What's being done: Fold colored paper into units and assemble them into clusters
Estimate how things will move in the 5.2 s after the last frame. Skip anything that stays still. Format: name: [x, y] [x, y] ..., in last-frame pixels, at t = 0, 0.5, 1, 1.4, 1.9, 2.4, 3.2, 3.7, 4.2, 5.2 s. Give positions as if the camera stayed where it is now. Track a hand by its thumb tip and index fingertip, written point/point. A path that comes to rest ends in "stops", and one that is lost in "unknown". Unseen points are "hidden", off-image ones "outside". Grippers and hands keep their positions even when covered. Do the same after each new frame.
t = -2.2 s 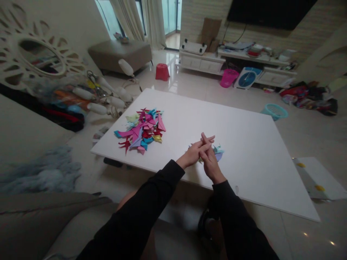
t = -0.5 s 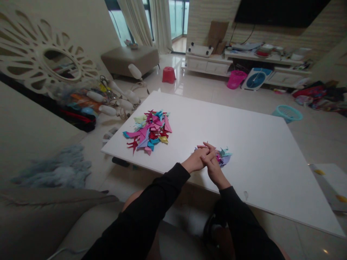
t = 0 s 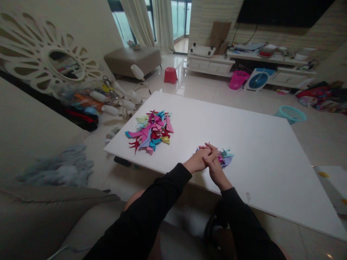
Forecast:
left hand: [221, 152]/[220, 156] [221, 152]/[219, 157] [221, 153]/[218, 158] [220, 152]/[219, 157] [220, 153]/[220, 157] [220, 154]/[219, 158] [206, 138]/[209, 139] [144, 123]/[144, 125] [146, 121]/[147, 121] [210, 148]/[207, 142]
right hand: [203, 155]/[205, 143] [203, 156]/[205, 144] [203, 155]/[205, 144] [203, 155]/[205, 144] [203, 155]/[204, 145] [203, 156]/[205, 145] [202, 151]/[203, 140] [219, 146]/[219, 139] [217, 146]/[217, 139] [218, 153]/[216, 151]

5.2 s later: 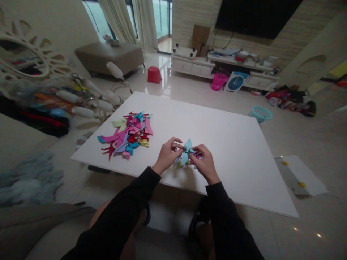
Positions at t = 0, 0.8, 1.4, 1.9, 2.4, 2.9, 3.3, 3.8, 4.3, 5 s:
light blue paper crane: [187, 152] [190, 153] [188, 154] [189, 154] [190, 153] [189, 154] [189, 153] [189, 154] [190, 153] [212, 167]
left hand: [185, 150]/[182, 144] [186, 147]/[185, 143] [188, 151]/[191, 150] [187, 151]/[190, 149] [186, 148]/[186, 145] [187, 151]/[188, 150] [182, 145]/[183, 143] [189, 150]/[186, 148] [186, 151]/[188, 148] [179, 146]/[181, 144]
right hand: [192, 154]/[190, 152] [194, 154]/[193, 153] [192, 156]/[191, 155] [193, 155]/[194, 148] [194, 153]/[195, 148] [193, 154]/[194, 148] [194, 153]/[196, 147] [193, 152]/[196, 148] [195, 152]/[198, 147] [218, 169]/[215, 163]

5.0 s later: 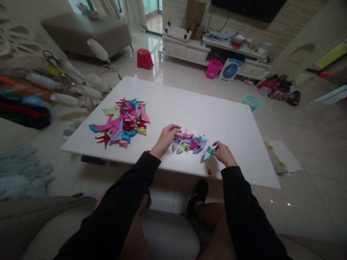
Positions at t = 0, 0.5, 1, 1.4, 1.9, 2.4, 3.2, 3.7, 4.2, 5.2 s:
light blue paper crane: [209, 152] [193, 158] [188, 155] stops
magenta paper crane: hidden hidden hidden hidden hidden hidden hidden hidden [136, 113] [194, 146]
left hand: [179, 131]/[181, 129] [179, 130]/[181, 129] [179, 130]/[180, 129] [179, 130]/[181, 129] [179, 130]/[180, 129] [169, 131]/[168, 129] [169, 133]/[166, 131] unknown
right hand: [215, 153]/[213, 148] [199, 157]/[198, 156] [191, 157]/[193, 153] [193, 157]/[193, 148] [187, 153]/[195, 145] [190, 149]/[193, 146] [191, 148]/[193, 148] [196, 144]/[197, 146] [204, 139]/[206, 142] [196, 146]/[196, 146]

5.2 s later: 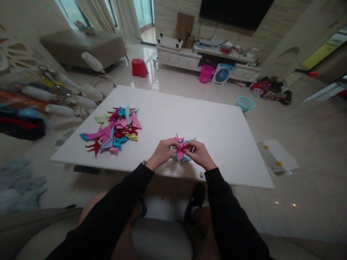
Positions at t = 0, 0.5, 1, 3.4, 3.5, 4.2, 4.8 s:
magenta paper crane: [181, 149] [198, 154] [193, 156] stops
turquoise paper crane: [122, 112] [122, 112] [122, 112] [145, 106] [160, 114] [180, 138] [181, 140]
left hand: [177, 149]/[180, 150] [173, 144]/[177, 146] [173, 144]/[178, 145] [144, 111]/[140, 112] [156, 119]/[153, 119] [176, 136]/[169, 133] [180, 139]/[175, 135]
right hand: [184, 150]/[184, 150] [201, 153]/[201, 154] [196, 157]/[196, 156] [200, 140]/[200, 140] [201, 138]/[201, 139] [190, 138]/[192, 134] [185, 142]/[186, 142]

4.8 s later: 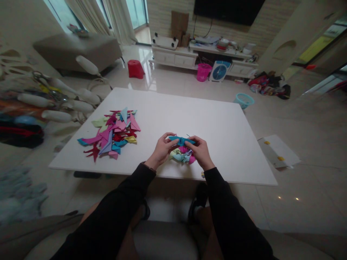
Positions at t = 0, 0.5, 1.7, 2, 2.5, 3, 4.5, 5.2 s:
turquoise paper crane: [181, 141] [180, 143] [179, 139] [193, 136] [200, 146] [197, 148] stops
red paper crane: [95, 152] [95, 152] [95, 152] [95, 152] [95, 152] [95, 152] hidden [188, 140]
left hand: [179, 140]/[174, 136] [179, 141]/[175, 135] [179, 141]/[172, 136] [177, 139]/[171, 135] [170, 136]/[166, 132] [163, 134]/[161, 131] unknown
right hand: [184, 142]/[186, 142] [182, 145]/[184, 142] [182, 142]/[182, 143] [196, 137]/[196, 138] [204, 147]/[203, 148] [196, 144]/[197, 141] [198, 139]/[197, 139] [196, 134]/[192, 138]

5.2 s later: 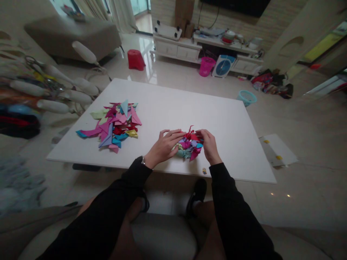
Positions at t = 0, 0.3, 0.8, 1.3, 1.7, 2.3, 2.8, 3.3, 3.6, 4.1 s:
red paper crane: [191, 136] [187, 134] [183, 137] [182, 137] [181, 136] [181, 137] [183, 134] [185, 137] stops
left hand: [177, 148]/[188, 139] [177, 144]/[184, 139] [183, 135]/[182, 134] [183, 136]/[182, 135] [182, 135]/[180, 134] [182, 136]/[180, 136] [184, 143]/[182, 137] [185, 139]/[183, 137] [186, 141]/[184, 138] [186, 142]/[185, 141]
right hand: [200, 130]/[196, 134] [190, 137]/[194, 134] [185, 139]/[190, 137] [183, 142]/[187, 139] [182, 142]/[186, 139] [181, 142]/[186, 140] [185, 139]/[191, 135] [190, 135]/[191, 135] [188, 136]/[189, 136] [186, 137]/[188, 138]

